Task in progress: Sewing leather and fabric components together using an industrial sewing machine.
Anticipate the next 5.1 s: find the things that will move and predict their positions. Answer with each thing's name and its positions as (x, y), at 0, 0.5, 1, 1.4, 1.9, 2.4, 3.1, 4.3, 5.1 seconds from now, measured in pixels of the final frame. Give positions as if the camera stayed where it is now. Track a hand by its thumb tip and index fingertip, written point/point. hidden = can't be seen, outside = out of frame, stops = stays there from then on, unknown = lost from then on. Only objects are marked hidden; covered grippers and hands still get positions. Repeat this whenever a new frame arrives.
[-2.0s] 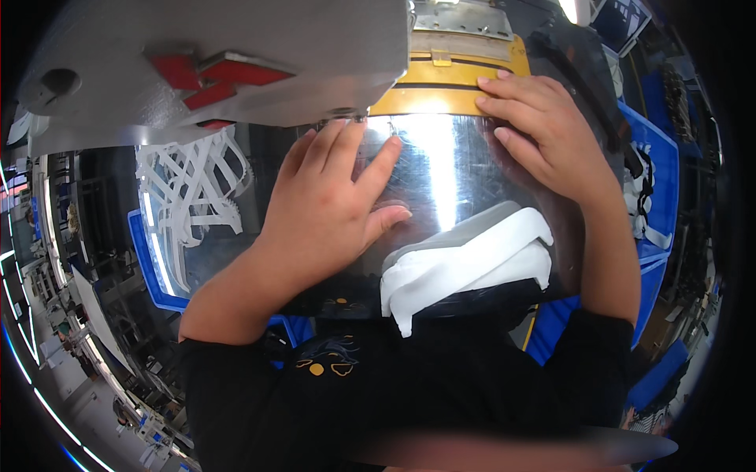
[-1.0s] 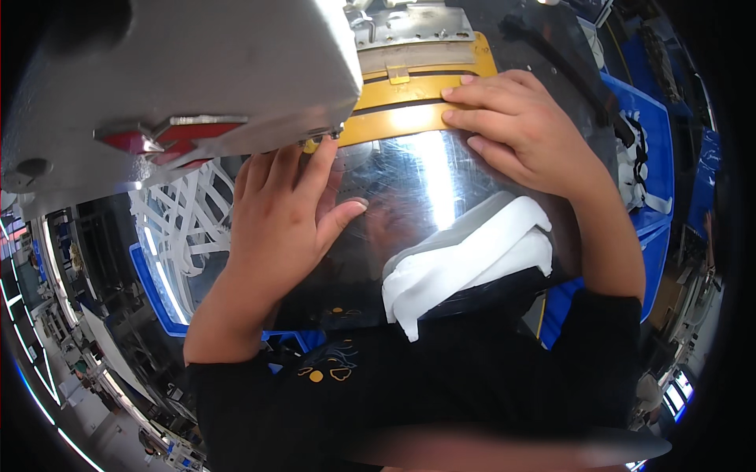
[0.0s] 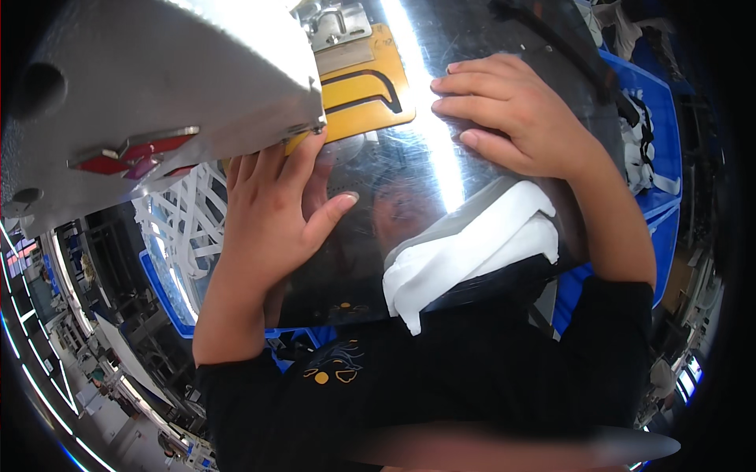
yellow sewing template: (331, 106) (337, 103) (328, 90) (324, 89) (329, 98) (303, 142) (323, 124) (403, 112) (431, 96)
left hand: (338, 198)/(320, 127) (338, 200)/(314, 126) (333, 191)/(309, 118) (329, 195)/(310, 121) (332, 203)/(314, 124) (338, 232)/(319, 149) (387, 236)/(378, 158) (382, 231)/(375, 171) (362, 204)/(347, 154)

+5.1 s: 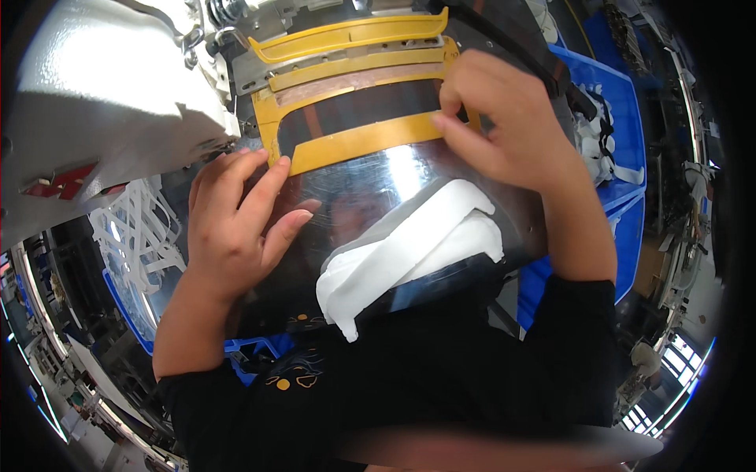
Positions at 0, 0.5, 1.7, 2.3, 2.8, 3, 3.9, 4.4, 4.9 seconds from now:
black leather piece with brown stripe: (360, 110) (356, 110) (116, 312) hidden hidden hidden hidden hidden hidden
thin white notched strip: hidden hidden hidden hidden (360, 240) (367, 149) (365, 96) (364, 98) (350, 100)
left hand: (298, 212)/(281, 163) (309, 210)/(287, 164) (107, 320)/(104, 321) (115, 257)/(113, 260) (302, 331)/(272, 326) (286, 178)/(276, 168) (296, 195)/(288, 151) (292, 204)/(286, 150) (294, 206)/(285, 157)
right hand: (444, 117)/(458, 107) (419, 107)/(437, 84) (471, 90)/(465, 80) (449, 113)/(442, 94) (421, 221)/(404, 176) (441, 142)/(442, 128) (442, 101)/(455, 75) (448, 102)/(470, 72) (428, 126)/(420, 102)

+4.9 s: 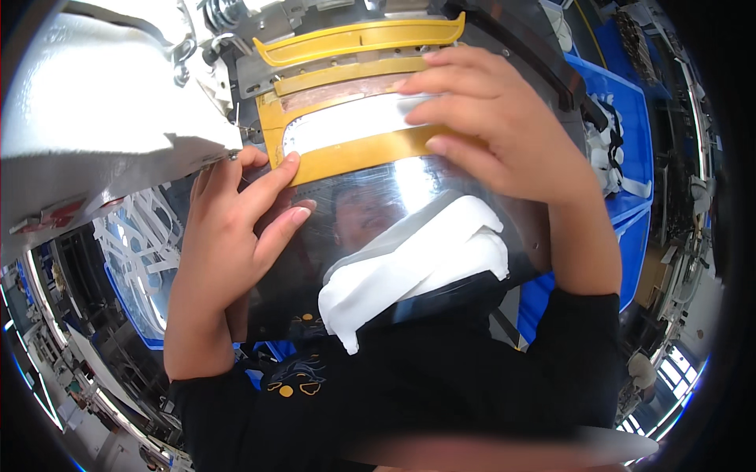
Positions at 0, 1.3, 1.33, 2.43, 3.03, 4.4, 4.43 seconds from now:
thin white notched strip: (354, 106) (374, 100) (374, 100) (374, 100) (374, 100) hidden hidden
white fabric lining piece: (408, 260) (384, 275) (385, 275) (387, 266) (397, 283) (358, 117) (359, 117)
left hand: (296, 213)/(288, 164) (356, 298)/(340, 282) (357, 301)/(341, 285) (362, 287)/(342, 272) (366, 306)/(339, 286) (313, 211)/(302, 166) (313, 211)/(302, 166)
right hand: (434, 135)/(426, 111) (408, 288)/(378, 260) (406, 291)/(378, 264) (419, 266)/(415, 245) (442, 285)/(439, 259) (372, 114)/(388, 106) (372, 115)/(388, 107)

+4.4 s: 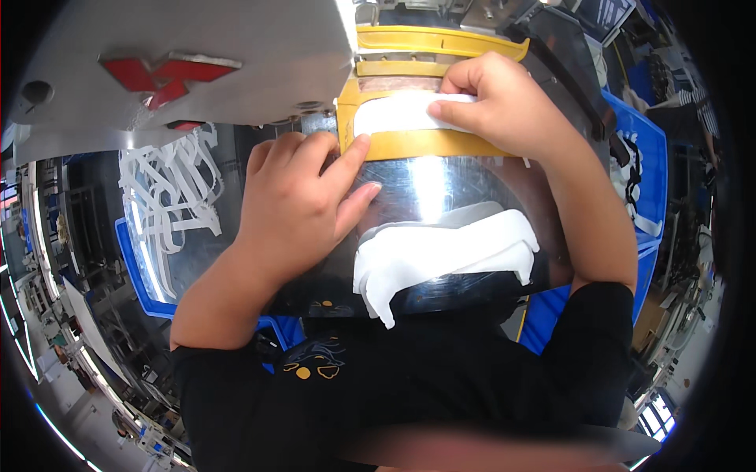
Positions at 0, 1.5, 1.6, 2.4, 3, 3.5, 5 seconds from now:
white fabric lining piece: (423, 112) (439, 114) (439, 114) (446, 111) (418, 113) hidden hidden
black leather piece with brown stripe: hidden hidden hidden (549, 60) (501, 104) (423, 115) (437, 110)
left hand: (365, 193)/(364, 147) (344, 190)/(347, 143) (344, 190)/(347, 143) (358, 192)/(352, 146) (346, 168)/(336, 142) (363, 184)/(364, 140) (364, 186)/(364, 126)
right hand: (436, 113)/(447, 109) (532, 154)/(519, 138) (533, 156)/(521, 142) (570, 61)/(573, 51) (530, 96)/(523, 91) (426, 99)/(431, 96) (495, 117)/(517, 127)

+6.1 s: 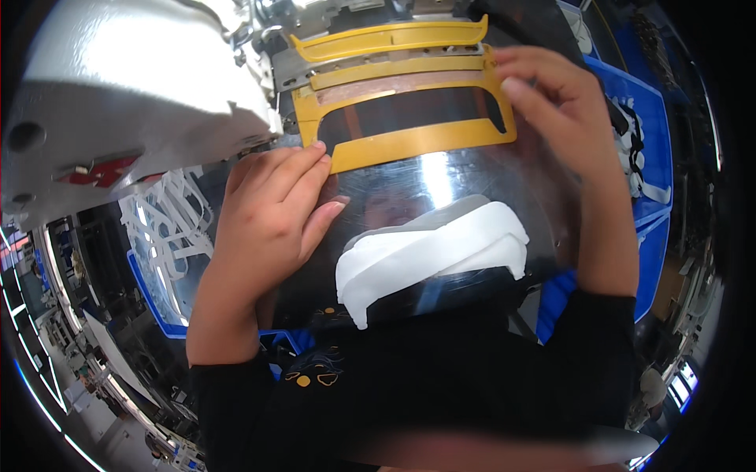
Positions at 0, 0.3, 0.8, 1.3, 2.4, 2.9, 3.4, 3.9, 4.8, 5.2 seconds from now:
yellow sewing template: (402, 100) (402, 100) (332, 129) (327, 130) (364, 117) (384, 86) (383, 73) (378, 73) (351, 97) (317, 106)
left hand: (327, 204)/(322, 164) (337, 205)/(325, 187) (360, 215)/(345, 154) (369, 229)/(341, 154) (395, 232)/(382, 154) (381, 230)/(360, 164) (343, 195)/(306, 139) (333, 192)/(297, 138) (314, 197)/(289, 137) (309, 201)/(290, 137)
right hand: (520, 81)/(500, 71) (568, 28)/(523, 22) (494, 97)/(472, 99) (447, 166)/(426, 137) (431, 178)/(416, 134) (438, 134)/(428, 97) (431, 115)/(421, 80) (428, 117)/(417, 84) (408, 136)/(400, 108) (403, 136)/(388, 111)

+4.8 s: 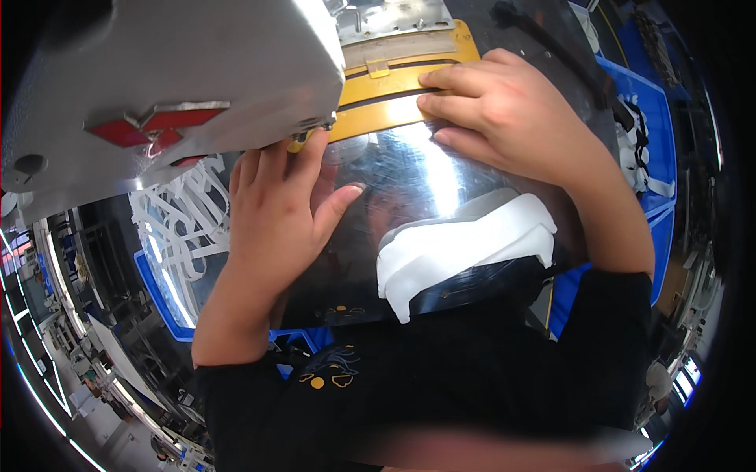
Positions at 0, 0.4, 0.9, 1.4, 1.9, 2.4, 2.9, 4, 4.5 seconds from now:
yellow sewing template: (380, 92) (347, 99) (331, 105) (333, 106) (329, 93) (328, 94) (296, 136) (328, 131) (331, 125)
left hand: (347, 190)/(322, 129) (340, 195)/(323, 129) (341, 197)/(325, 128) (336, 197)/(311, 125) (331, 186)/(311, 120) (328, 190)/(310, 121) (336, 202)/(316, 128) (401, 235)/(378, 155) (393, 224)/(373, 152)
right hand: (442, 130)/(434, 104) (437, 130)/(423, 106) (428, 136)/(404, 112) (425, 135)/(405, 111) (428, 135)/(406, 112) (426, 134)/(406, 109) (430, 136)/(412, 110) (439, 128)/(434, 116) (441, 124)/(444, 111)

